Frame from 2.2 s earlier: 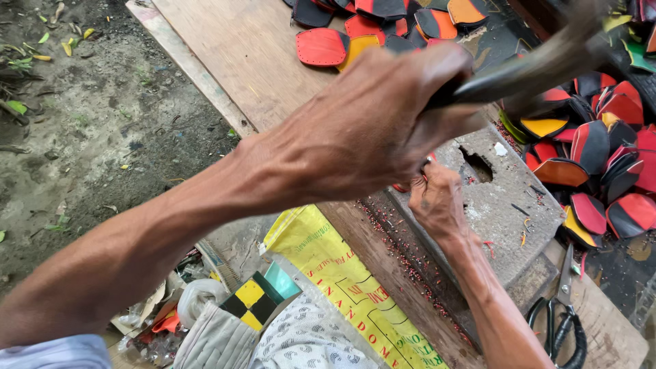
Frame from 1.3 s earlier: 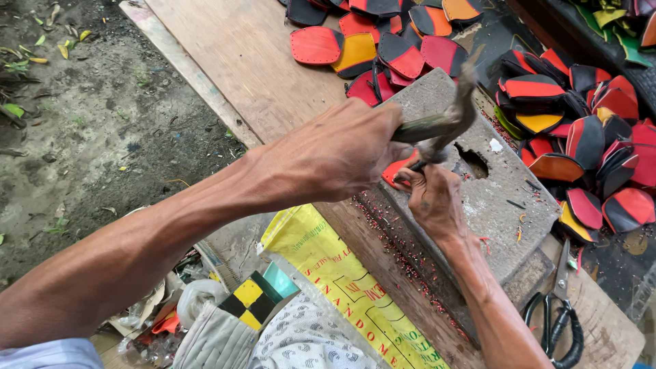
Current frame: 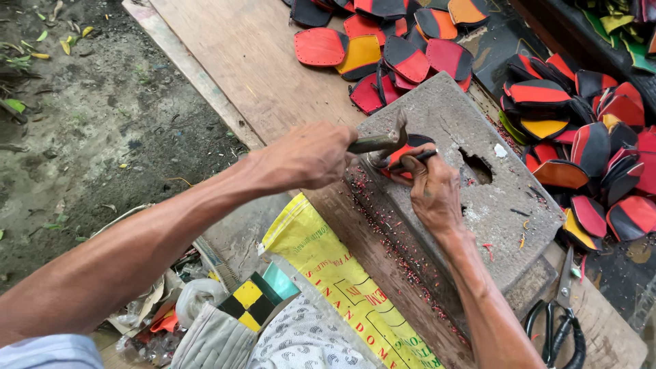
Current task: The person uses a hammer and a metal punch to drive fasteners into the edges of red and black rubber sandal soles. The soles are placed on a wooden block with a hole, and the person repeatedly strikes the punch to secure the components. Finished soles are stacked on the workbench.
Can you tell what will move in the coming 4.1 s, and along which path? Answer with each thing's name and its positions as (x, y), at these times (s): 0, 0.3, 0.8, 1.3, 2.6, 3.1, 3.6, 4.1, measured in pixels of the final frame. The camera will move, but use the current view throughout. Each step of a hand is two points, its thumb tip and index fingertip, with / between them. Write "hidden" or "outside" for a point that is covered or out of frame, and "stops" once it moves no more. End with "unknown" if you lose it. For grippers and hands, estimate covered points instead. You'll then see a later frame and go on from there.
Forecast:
metal claw hammer: (371, 144) (382, 109) (463, 76) (409, 137) (384, 120) (401, 108) (394, 121) (394, 75)
slim metal punch: (414, 159) (413, 159) (406, 159) (404, 170) (424, 158) (463, 169) (410, 157) (406, 154)
red and black rubber sole piece: (406, 160) (402, 160) (405, 161) (405, 161) (405, 161) (403, 159) (397, 161) (392, 167)
left hand: (354, 156)/(344, 152) (371, 128)/(348, 124) (447, 112)/(411, 102) (388, 153)/(361, 141) (384, 157)/(366, 143) (379, 141)/(375, 117) (376, 147)/(368, 125) (388, 100)/(363, 90)
right hand: (409, 155)/(405, 160) (407, 160)/(403, 162) (400, 159)/(401, 162) (401, 164)/(404, 165) (417, 153)/(416, 160) (462, 162)/(454, 169) (404, 151)/(402, 157) (398, 151)/(398, 157)

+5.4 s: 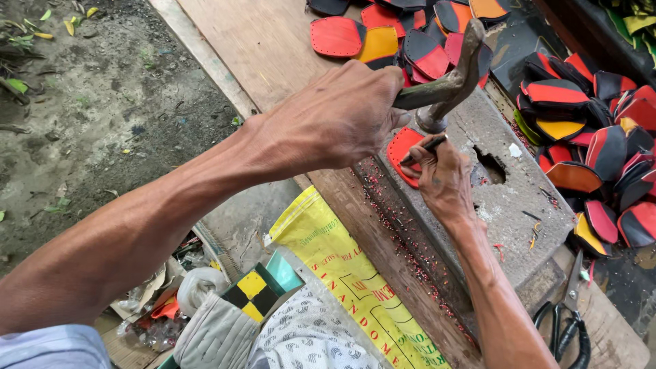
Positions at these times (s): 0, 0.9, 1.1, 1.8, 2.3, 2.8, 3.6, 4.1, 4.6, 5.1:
metal claw hammer: (423, 95) (431, 115) (439, 109) (428, 135) (449, 114) (443, 135) (524, 86) (428, 138) (377, 129) (387, 143)
slim metal punch: (423, 149) (422, 157) (424, 157) (421, 165) (429, 159) (426, 160) (434, 167) (430, 172) (470, 165) (434, 159)
left hand: (408, 121)/(380, 103) (406, 141)/(386, 122) (421, 133)/(396, 115) (398, 145)/(386, 131) (432, 136)/(398, 129) (411, 146)/(398, 142) (488, 122)/(460, 106) (402, 156)/(383, 139) (349, 146)/(340, 139) (366, 154)/(356, 148)
right hand: (414, 146)/(416, 152) (415, 151)/(416, 157) (416, 152)/(416, 158) (413, 162)/(418, 160) (421, 155)/(423, 159) (421, 164)/(422, 157) (432, 165)/(428, 171) (435, 168)/(429, 157) (464, 159)/(459, 163) (429, 152)/(425, 158)

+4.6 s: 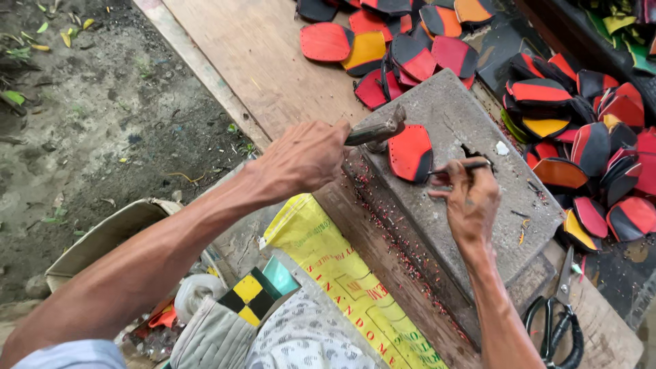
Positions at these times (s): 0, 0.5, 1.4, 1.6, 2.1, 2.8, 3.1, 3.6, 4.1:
metal claw hammer: (367, 134) (377, 148) (459, 101) (441, 124) (392, 140) (393, 126) (384, 137) (434, 91) (469, 111)
slim metal punch: (459, 168) (425, 162) (419, 160) (419, 160) (417, 172) (423, 163) stops
left hand: (341, 151)/(332, 144) (357, 159)/(348, 153) (435, 135)/(411, 121) (419, 143)/(395, 133) (371, 151)/(360, 141) (368, 141)/(360, 133) (358, 153)/(347, 146) (411, 115)/(387, 107) (435, 145)/(407, 132)
right hand: (453, 162)/(449, 166) (419, 156)/(416, 162) (414, 158)/(413, 160) (415, 160)/(410, 157) (418, 168)/(412, 162) (413, 160)/(416, 163) (419, 154)/(420, 160) (418, 160)/(419, 162) (417, 161)/(419, 164)

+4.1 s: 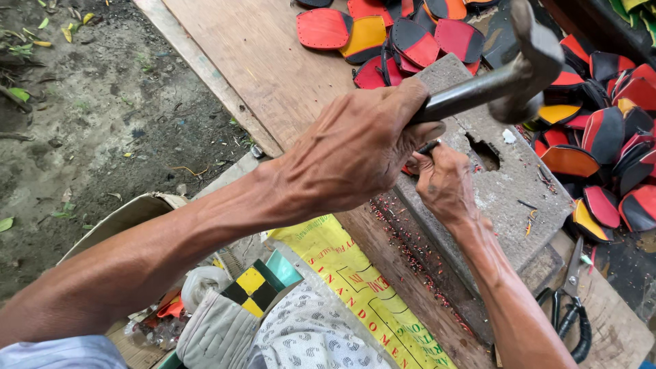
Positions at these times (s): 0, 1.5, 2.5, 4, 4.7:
metal claw hammer: (466, 95) (367, 124) (391, 92) (420, 108) (451, 100)
slim metal punch: (424, 151) (439, 163) (425, 146) (429, 147) (422, 152)
left hand: (430, 132)/(401, 119) (352, 143)/(337, 138) (370, 116)/(352, 111) (396, 130)/(364, 127) (423, 128)/(387, 126)
right hand: (417, 150)/(419, 154) (429, 160)/(426, 165) (417, 144)/(416, 147) (420, 148)/(418, 136) (412, 151)/(414, 154)

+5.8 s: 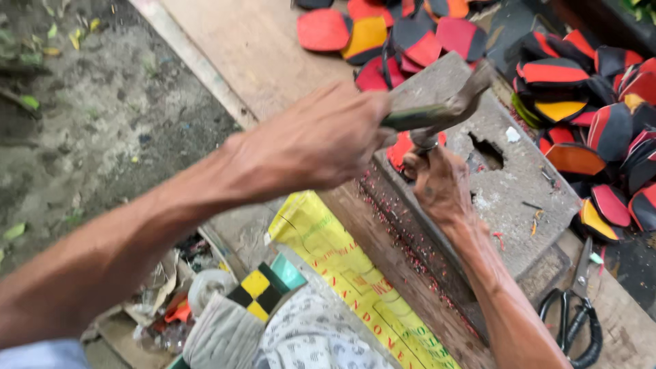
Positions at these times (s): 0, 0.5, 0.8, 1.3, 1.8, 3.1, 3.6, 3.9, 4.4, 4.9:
metal claw hammer: (418, 117) (355, 125) (357, 128) (354, 123) (354, 122) (440, 134) (437, 135) (385, 136) (370, 132) (368, 132)
slim metal punch: (420, 152) (435, 154) (465, 154) (441, 167) (439, 167) (431, 164) (427, 165) (431, 162) (436, 157) (430, 157)
left hand: (383, 131)/(363, 126) (314, 146)/(331, 137) (326, 144)/(332, 139) (334, 141)/(331, 137) (333, 141)/(330, 137) (411, 145)/(395, 143) (397, 145)/(393, 136) (347, 142)/(349, 133) (328, 144)/(341, 139) (337, 148)/(341, 141)
right hand: (412, 155)/(416, 156) (429, 153)/(424, 158) (466, 148)/(460, 150) (435, 166)/(434, 165) (430, 166)/(424, 167) (423, 159)/(416, 161) (420, 162)/(416, 160) (422, 161)/(422, 163) (432, 154)/(428, 158) (424, 155)/(420, 159)

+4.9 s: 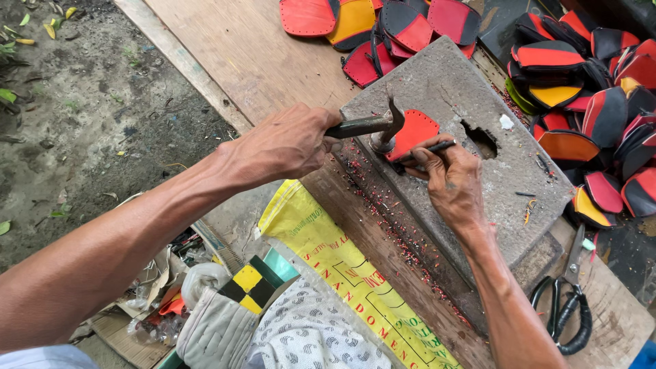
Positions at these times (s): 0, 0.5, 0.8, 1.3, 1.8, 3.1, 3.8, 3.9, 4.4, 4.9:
metal claw hammer: (359, 127) (387, 111) (432, 120) (458, 89) (400, 114) (383, 158) stops
slim metal punch: (424, 152) (421, 150) (419, 153) (415, 152) (413, 150) hidden (533, 196) (529, 198) (547, 181) (522, 188)
red and black rubber sole piece: (411, 138) (406, 144) (410, 145) (410, 145) (410, 145) (512, 183) (512, 147) (510, 145) (504, 133) (477, 172)
left hand: (326, 144)/(331, 136) (358, 127)/(342, 124) (405, 127)/(385, 126) (421, 104)/(398, 104) (367, 130)/(352, 126) (539, 133)/(529, 154) (496, 143)/(493, 132) (495, 143)/(496, 131) (490, 145)/(498, 124) (469, 160)/(476, 147)
right hand: (418, 150)/(414, 154) (414, 149)/(411, 153) (411, 149)/(411, 154) (405, 150)/(410, 153) (407, 155)/(412, 149) (543, 193)/(536, 177) (553, 179)/(538, 178) (547, 181)/(535, 182) (522, 182)/(527, 179) (510, 196)/(507, 190)

